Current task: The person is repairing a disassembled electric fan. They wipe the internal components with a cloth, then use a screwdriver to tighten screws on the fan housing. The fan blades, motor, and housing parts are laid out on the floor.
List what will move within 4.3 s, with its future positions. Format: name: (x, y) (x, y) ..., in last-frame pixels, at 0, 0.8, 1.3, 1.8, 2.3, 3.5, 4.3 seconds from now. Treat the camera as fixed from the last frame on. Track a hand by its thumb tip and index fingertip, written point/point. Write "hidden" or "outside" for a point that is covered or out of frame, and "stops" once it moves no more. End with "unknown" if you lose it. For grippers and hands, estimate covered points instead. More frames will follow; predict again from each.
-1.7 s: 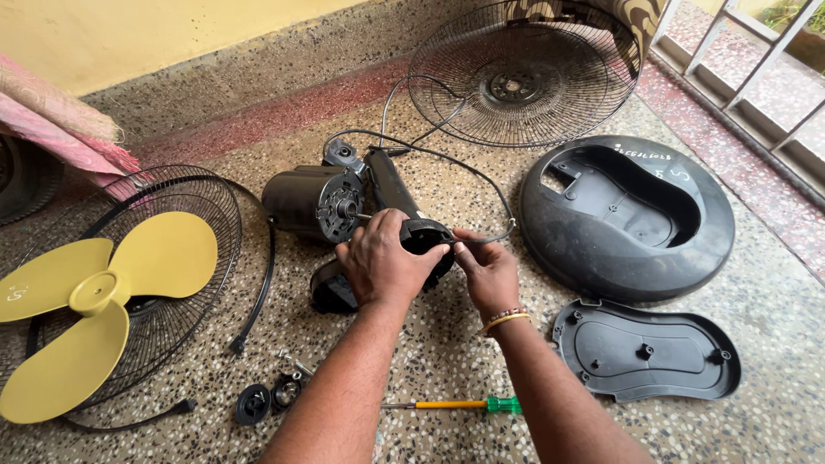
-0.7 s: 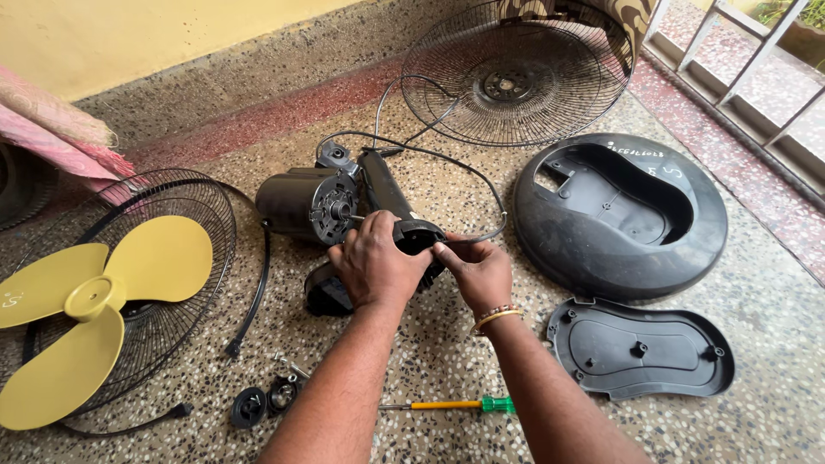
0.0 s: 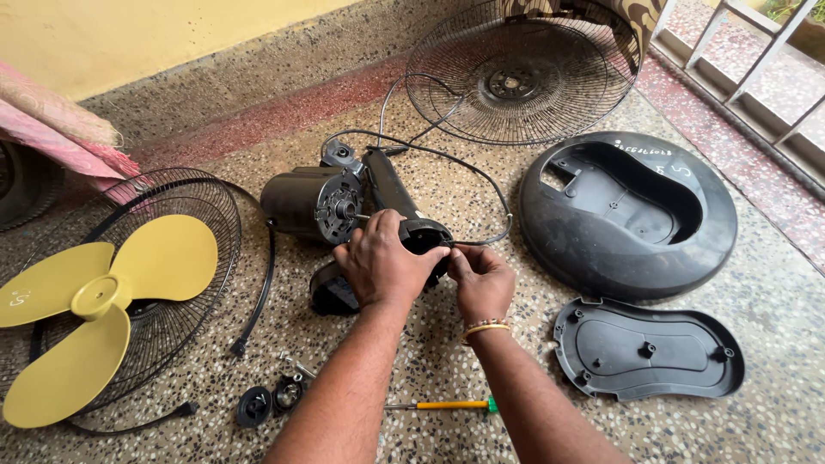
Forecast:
right hand: (453, 250)/(454, 248) (452, 248)/(456, 231) (449, 248)/(453, 237) (457, 272)/(470, 267) (329, 360)/(343, 348) (326, 370)/(331, 365) (460, 337)/(456, 336)

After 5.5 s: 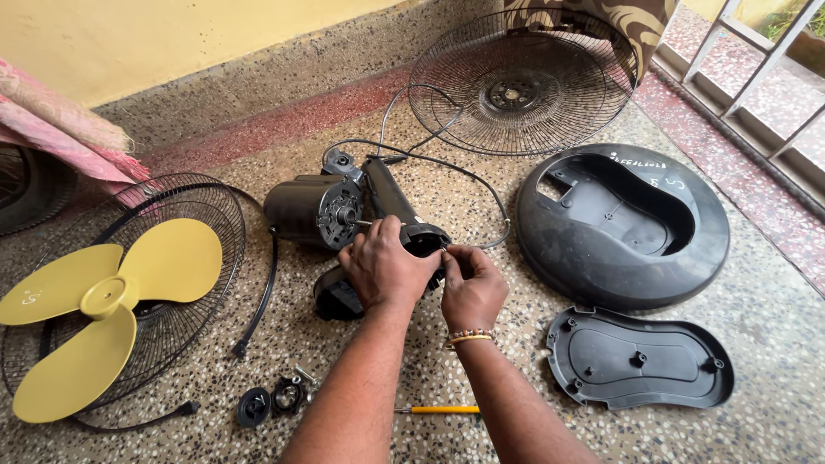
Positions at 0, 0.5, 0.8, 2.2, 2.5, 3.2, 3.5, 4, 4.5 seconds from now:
right hand: (448, 253)/(452, 250) (448, 249)/(452, 247) (448, 249)/(454, 252) (444, 247)/(452, 257) (443, 248)/(451, 257) (443, 250)/(450, 255) (450, 242)/(456, 252) (456, 343)/(449, 346) (466, 323)/(460, 321)

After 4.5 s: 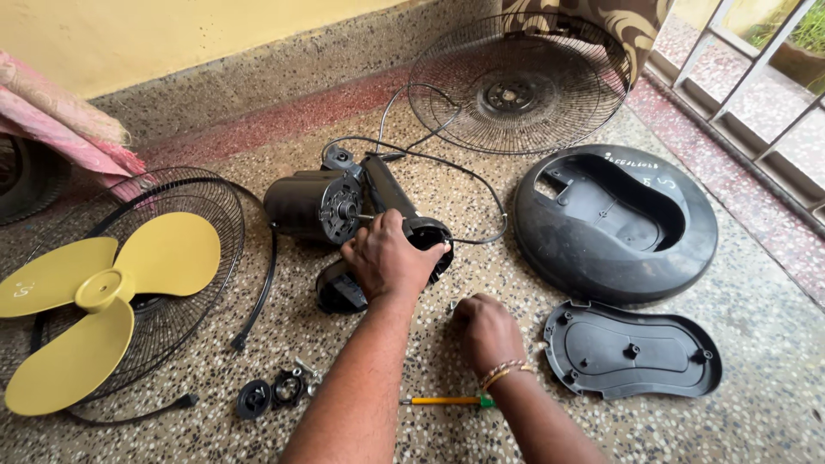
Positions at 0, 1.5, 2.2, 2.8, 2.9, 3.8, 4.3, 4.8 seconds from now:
yellow screwdriver with green handle: (456, 401) hidden hidden hidden hidden (447, 414) (519, 335) (484, 315)
small silver screw: (452, 305) (446, 253) (447, 250) (445, 247) (445, 245) hidden hidden hidden
right hand: (466, 319)/(460, 317) (451, 258)/(452, 252) (448, 254)/(450, 254) (445, 249)/(451, 252) (445, 250)/(451, 256) (450, 395)/(459, 396) (524, 354)/(528, 338) (489, 332)/(490, 332)

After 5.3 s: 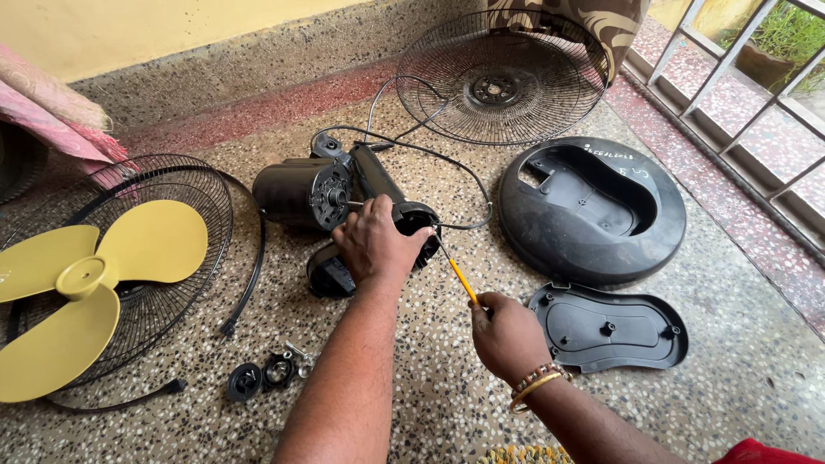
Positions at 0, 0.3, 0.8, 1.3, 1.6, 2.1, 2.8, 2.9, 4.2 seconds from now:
right hand: (479, 308)/(477, 312) (475, 308)/(475, 313) (476, 305)/(474, 311) (473, 308)/(472, 321) (464, 314)/(473, 323) (471, 314)/(470, 330) (479, 313)/(481, 326) (475, 316)/(471, 334) (470, 303)/(482, 318)

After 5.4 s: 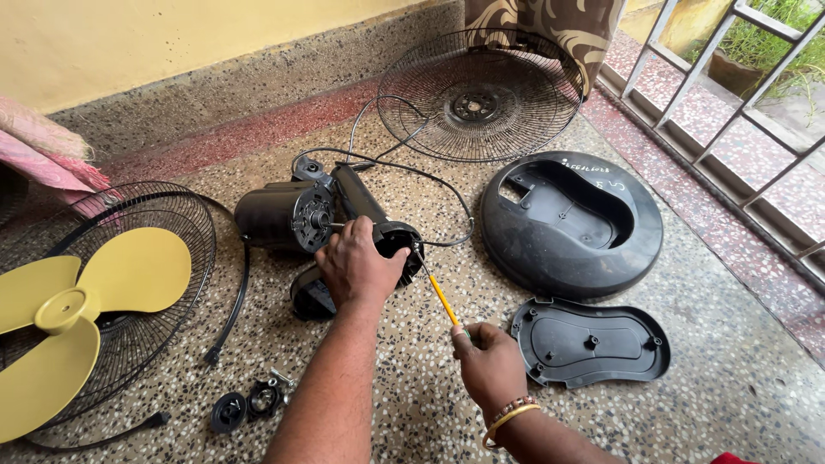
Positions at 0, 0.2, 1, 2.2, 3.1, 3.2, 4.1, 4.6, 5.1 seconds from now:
yellow screwdriver with green handle: (450, 312) (447, 315) (462, 310) (462, 329) (455, 339) stops
left hand: (405, 256)/(370, 231) (405, 256)/(370, 232) (411, 251)/(369, 225) (413, 255)/(372, 234) (408, 251)/(371, 229) (408, 250)/(371, 229) (405, 251)/(369, 226) (402, 262)/(369, 222) (414, 253)/(418, 222)
right hand: (453, 325)/(458, 341) (439, 328)/(451, 348) (467, 334)/(477, 339) (466, 352)/(475, 350) (429, 256)/(432, 251) (425, 257)/(430, 251) (428, 251)/(430, 248) (421, 254)/(426, 252) (413, 251)/(417, 249)

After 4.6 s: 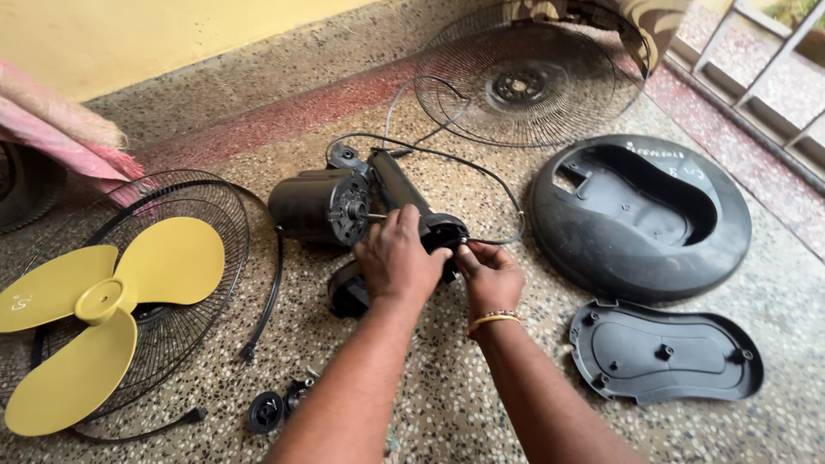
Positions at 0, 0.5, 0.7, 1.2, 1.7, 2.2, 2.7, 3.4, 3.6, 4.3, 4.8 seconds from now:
black fan motor and stand assembly with cord: (389, 214) (397, 208) (408, 203) (414, 211) (413, 222) (402, 219) (392, 221) stops
left hand: (447, 258)/(412, 214) (462, 249)/(466, 215) (468, 241)/(471, 219) (487, 225)/(482, 213) (448, 198)/(439, 198) (434, 196)/(428, 194) (429, 204)/(426, 198) (424, 205)/(420, 202) (417, 209)/(422, 202) (424, 209)/(421, 202) (431, 212)/(422, 204)
right hand: (466, 248)/(471, 246) (456, 245)/(461, 243) (460, 243)/(462, 239) (461, 242)/(468, 237) (436, 235)/(445, 225) (425, 231)/(429, 228) (432, 224)/(437, 217) (429, 223)/(433, 214) (428, 223)/(431, 217) (430, 222)/(430, 222) (441, 219)/(440, 219)

